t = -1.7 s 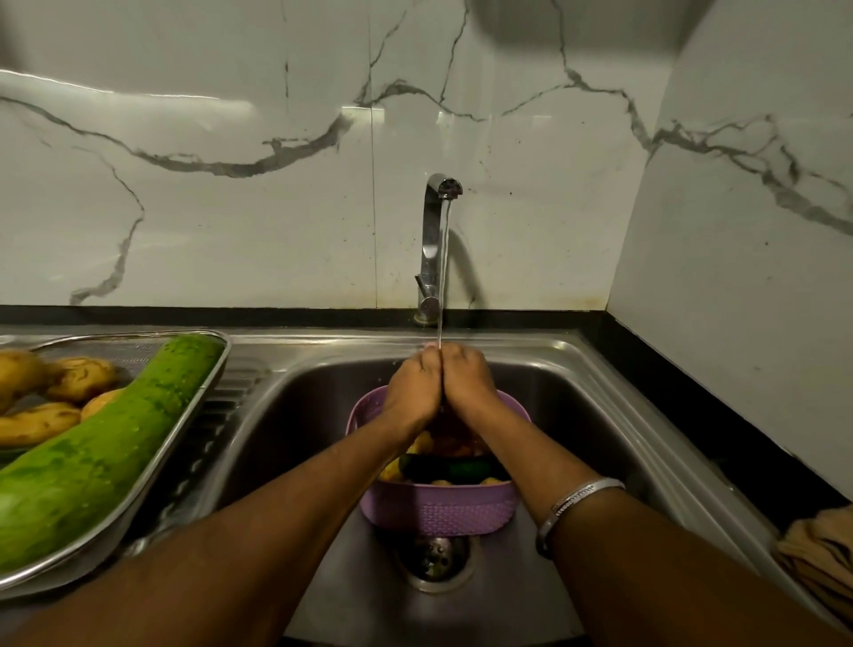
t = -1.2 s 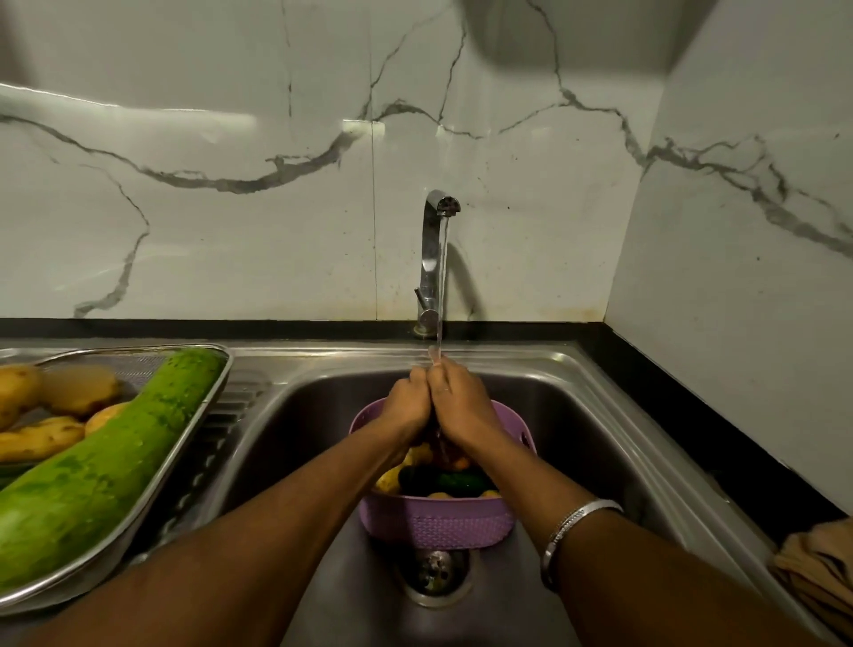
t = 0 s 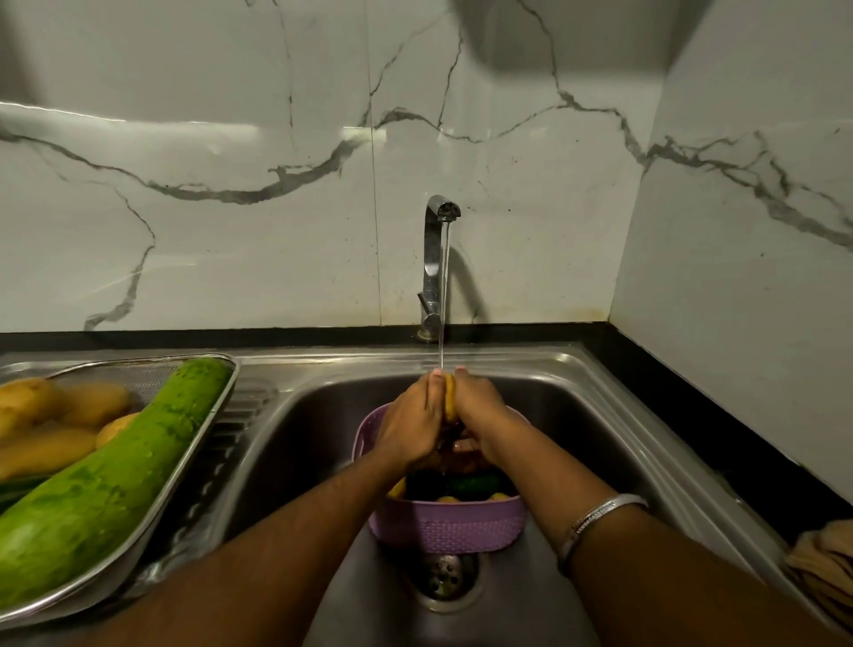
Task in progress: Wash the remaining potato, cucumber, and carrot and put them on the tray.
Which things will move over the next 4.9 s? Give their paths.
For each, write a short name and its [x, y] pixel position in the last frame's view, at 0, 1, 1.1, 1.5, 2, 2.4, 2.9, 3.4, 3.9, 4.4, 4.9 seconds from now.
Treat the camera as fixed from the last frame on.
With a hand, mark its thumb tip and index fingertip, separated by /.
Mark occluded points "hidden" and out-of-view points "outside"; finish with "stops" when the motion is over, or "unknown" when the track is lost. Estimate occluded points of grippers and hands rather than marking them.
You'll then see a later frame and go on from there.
left hand: [440, 369]/[455, 393] [449, 379]/[461, 384] [449, 381]/[460, 383] [455, 394]/[459, 391] [457, 393]/[458, 390] [447, 402]/[458, 385] [449, 415]/[443, 381] [443, 416]/[436, 384] [442, 412]/[436, 379] [442, 410]/[436, 385] [438, 397]/[437, 386]
right hand: [456, 369]/[447, 398] [482, 367]/[458, 402] [481, 364]/[458, 399] [473, 371]/[462, 405] [475, 366]/[462, 394] [480, 373]/[466, 402] [457, 366]/[450, 389] [448, 376]/[448, 390] [443, 370]/[440, 380] [446, 371]/[443, 382] [452, 369]/[443, 376]

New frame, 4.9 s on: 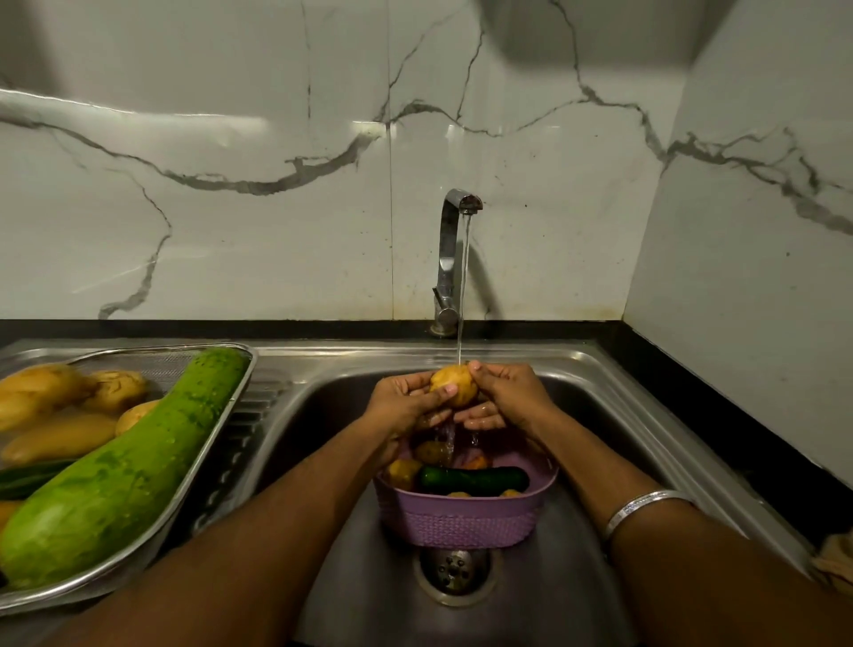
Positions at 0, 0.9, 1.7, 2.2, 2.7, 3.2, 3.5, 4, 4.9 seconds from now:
small yellow potato: [454, 386] [454, 391] [459, 383] [473, 379] [488, 344] [469, 429] [480, 386] [440, 382] [65, 446]
left hand: [454, 391]/[452, 381] [436, 369]/[461, 406] [447, 366]/[465, 409] [461, 354]/[459, 362] [471, 328]/[472, 332] [463, 397]/[456, 412] [474, 345]/[480, 388] [456, 402]/[436, 356] [106, 318]/[96, 245]
right hand: [468, 364]/[458, 371] [459, 353]/[452, 380] [470, 348]/[467, 371] [475, 369]/[461, 398] [518, 308]/[493, 347] [482, 381]/[485, 402] [506, 335]/[497, 374] [485, 388]/[480, 413] [480, 429]/[481, 444]

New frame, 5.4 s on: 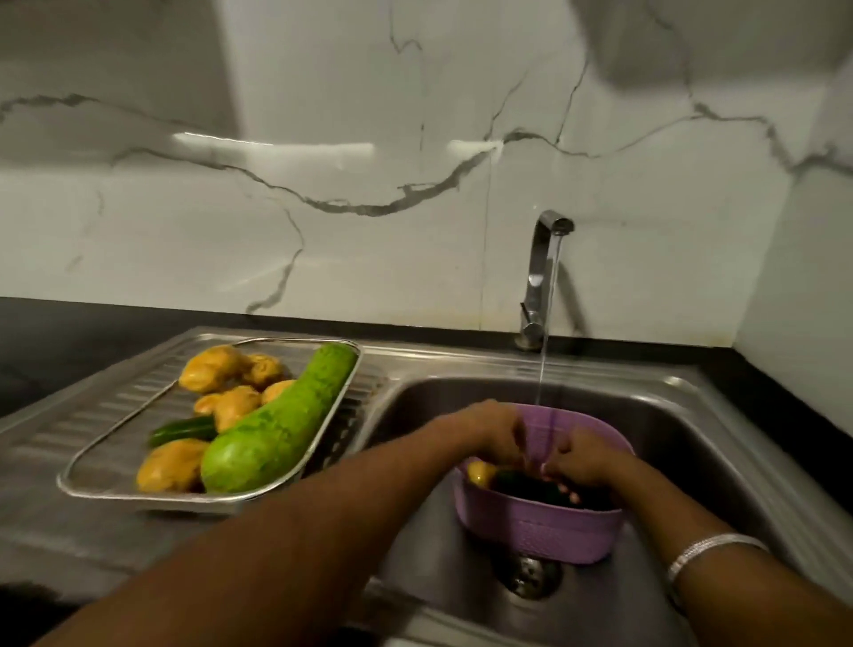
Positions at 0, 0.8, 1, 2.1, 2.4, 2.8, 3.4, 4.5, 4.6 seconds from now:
dark green cucumber: [544, 491] [548, 417] [552, 406] [568, 408] [566, 417] [575, 403] [559, 408] [576, 418] [574, 418]
left hand: [523, 460]/[522, 445] [547, 392]/[546, 377] [538, 363]/[545, 356] [533, 337]/[559, 359] [543, 353]/[552, 365] [552, 352]/[574, 349] [524, 323]/[555, 352] [556, 395]/[555, 395] [556, 391]/[548, 399]
right hand: [546, 476]/[555, 482] [535, 459]/[541, 435] [544, 449]/[543, 429] [558, 454]/[565, 442] [554, 456]/[555, 437] [557, 457]/[570, 451] [547, 466]/[556, 460] [592, 446]/[597, 424] [599, 443]/[602, 420]

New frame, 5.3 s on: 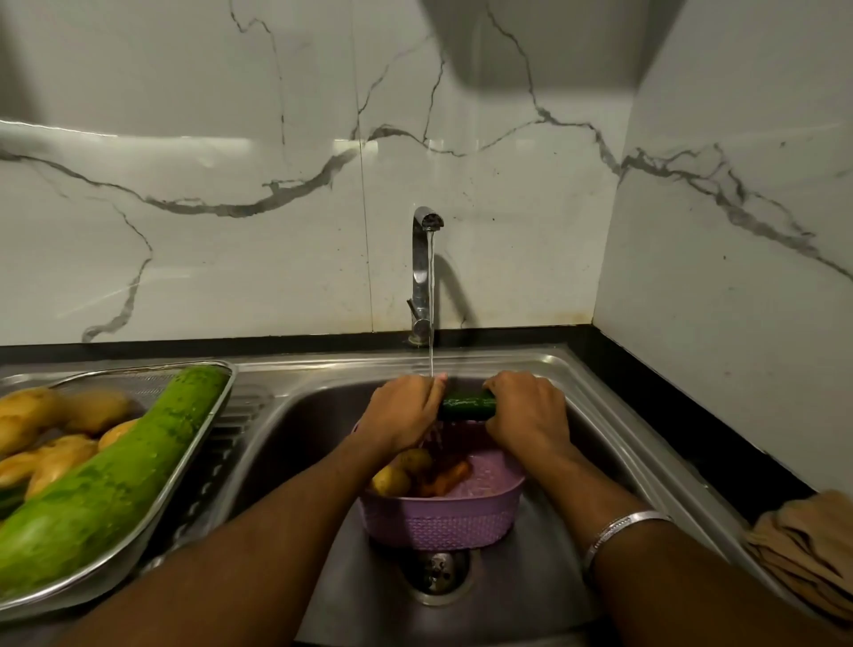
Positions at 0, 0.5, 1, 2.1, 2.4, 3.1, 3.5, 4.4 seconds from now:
dark green cucumber: [464, 408] [460, 404] [449, 397] [443, 424] [432, 413] [437, 424] [445, 430] [420, 405]
left hand: [444, 374]/[437, 404] [447, 375]/[445, 390] [429, 380]/[435, 366] [446, 403]/[440, 373] [439, 392]/[423, 362] [427, 390]/[438, 396] [443, 393]/[459, 400] [407, 377]/[421, 376]
right hand: [487, 414]/[485, 392] [484, 423]/[489, 398] [450, 382]/[438, 414] [460, 347]/[428, 386] [448, 345]/[414, 385] [437, 389]/[416, 427] [448, 384]/[431, 401] [418, 384]/[415, 380]

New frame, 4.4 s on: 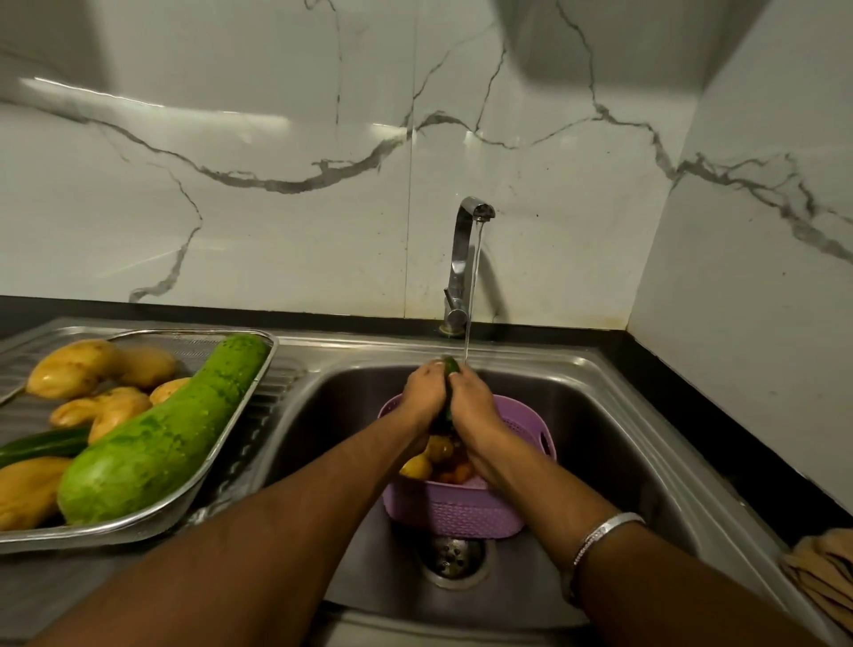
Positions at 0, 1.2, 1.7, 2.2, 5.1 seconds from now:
dark green cucumber: [449, 394] [464, 389] [466, 391] [469, 393] [462, 396]
left hand: [439, 365]/[451, 365] [466, 362]/[476, 352] [462, 365]/[476, 357] [465, 361]/[458, 341] [456, 379]/[470, 388]
right hand: [450, 372]/[446, 369] [474, 364]/[473, 347] [474, 363]/[460, 363] [477, 366]/[458, 376] [464, 366]/[460, 366]

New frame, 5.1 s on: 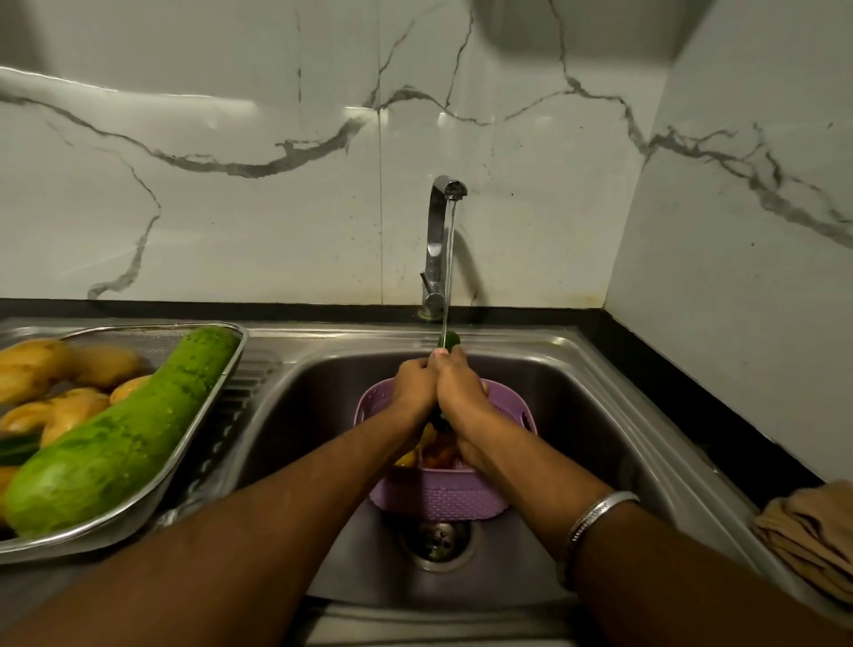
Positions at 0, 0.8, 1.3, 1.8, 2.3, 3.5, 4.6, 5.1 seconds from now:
dark green cucumber: [443, 380] [445, 367] [449, 370] [448, 351] [433, 360] [466, 325] [440, 355] [86, 354]
left hand: [435, 363]/[450, 372] [439, 313]/[436, 299] [420, 302]/[448, 319] [436, 302]/[454, 311] [439, 327]/[423, 295] [408, 295]/[412, 324] [436, 383]/[427, 351] [131, 341]/[91, 344]
right hand: [443, 350]/[439, 350] [459, 357]/[431, 396] [473, 378]/[446, 411] [452, 352]/[426, 362] [438, 376]/[429, 387] [528, 291]/[508, 322] [512, 310]/[485, 357] [499, 342]/[479, 380]

